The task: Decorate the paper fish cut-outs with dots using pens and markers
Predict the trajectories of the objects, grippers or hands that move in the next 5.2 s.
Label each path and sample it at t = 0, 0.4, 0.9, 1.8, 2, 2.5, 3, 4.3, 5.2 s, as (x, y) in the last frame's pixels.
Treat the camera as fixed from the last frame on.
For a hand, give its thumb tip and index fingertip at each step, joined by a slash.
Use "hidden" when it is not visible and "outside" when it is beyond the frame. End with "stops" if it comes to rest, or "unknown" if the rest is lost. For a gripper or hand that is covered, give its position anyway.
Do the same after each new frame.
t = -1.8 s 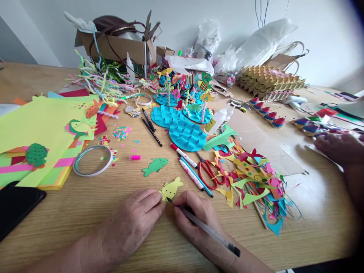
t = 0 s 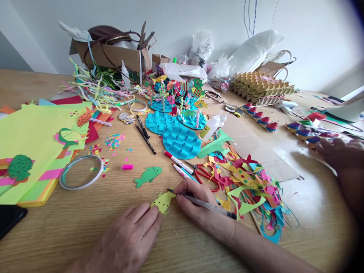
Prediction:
clear black gel pen: (201, 203) (200, 214) (197, 212) (196, 210) (197, 210) (197, 210) (196, 211) (194, 202) (197, 204)
left hand: (149, 225)/(163, 219) (149, 226)/(162, 221) (155, 229)/(164, 219) (152, 220)/(162, 215) (155, 219)/(163, 216) (155, 221)/(162, 215) (155, 219)/(163, 217) (149, 220)/(162, 218) (151, 220)/(163, 215)
right hand: (179, 198)/(177, 200) (177, 205)/(176, 208) (175, 204)/(173, 208) (174, 204)/(173, 207) (174, 203)/(173, 207) (174, 204)/(172, 207) (174, 204)/(172, 207) (177, 187)/(169, 185) (177, 187)/(172, 192)

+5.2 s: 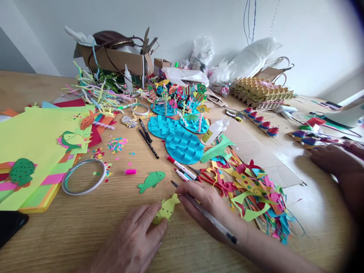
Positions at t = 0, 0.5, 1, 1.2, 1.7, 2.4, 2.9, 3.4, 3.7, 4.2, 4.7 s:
clear black gel pen: (204, 212) (187, 191) (174, 176) stops
white marker with pink tip: (182, 176) (182, 176) (182, 176) (183, 177) (192, 179) (226, 229) (208, 226) (194, 226) (192, 226) (188, 229) (187, 228)
left hand: (156, 228)/(167, 222) (157, 228)/(167, 222) (152, 228)/(166, 222) (151, 228)/(166, 221) (151, 229)/(167, 223) (145, 228)/(161, 232) (155, 237)/(165, 225) (148, 231)/(165, 224) (151, 236)/(164, 226) (149, 234)/(164, 226) (150, 237)/(163, 225)
right hand: (181, 193)/(176, 198) (164, 173)/(163, 173) (190, 179)/(191, 179) (189, 183)/(189, 182) (200, 181)/(199, 184) (240, 223)/(207, 207) (184, 215)/(194, 219) (180, 218)/(178, 224) (179, 219)/(179, 225) (177, 224)/(175, 228) (178, 223)/(174, 227)

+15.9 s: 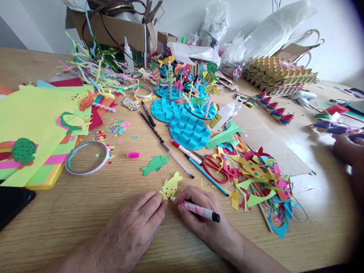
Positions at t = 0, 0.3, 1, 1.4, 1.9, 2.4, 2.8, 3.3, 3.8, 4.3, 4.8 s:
white marker with pink tip: (195, 209) (203, 203) (206, 198) (211, 194) (207, 189) (193, 183) (192, 188) stops
left hand: (154, 213)/(168, 204) (152, 213)/(168, 205) (144, 216)/(166, 207) (154, 215)/(167, 208) (154, 212)/(169, 204) (152, 213)/(166, 205) (153, 212)/(170, 202) (155, 212)/(169, 203) (158, 214)/(171, 203) (161, 212)/(168, 204) (164, 211)/(167, 207)
right hand: (182, 201)/(178, 208) (187, 196)/(185, 202) (190, 193)/(189, 199) (196, 190)/(195, 194) (190, 187)/(189, 191) (179, 183)/(179, 187) (179, 186)/(179, 191) (180, 186)/(177, 191) stops

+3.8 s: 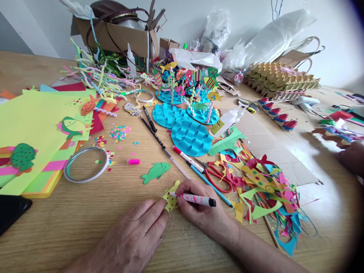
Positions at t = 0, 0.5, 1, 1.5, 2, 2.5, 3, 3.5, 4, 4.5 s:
left hand: (158, 227)/(171, 214) (161, 225)/(169, 216) (164, 225)/(168, 218) (161, 223)/(166, 220) (159, 222)/(167, 218) (160, 221)/(167, 217) (158, 221)/(167, 218) (156, 223)/(167, 217) (153, 221)/(166, 218) (153, 224)/(167, 217)

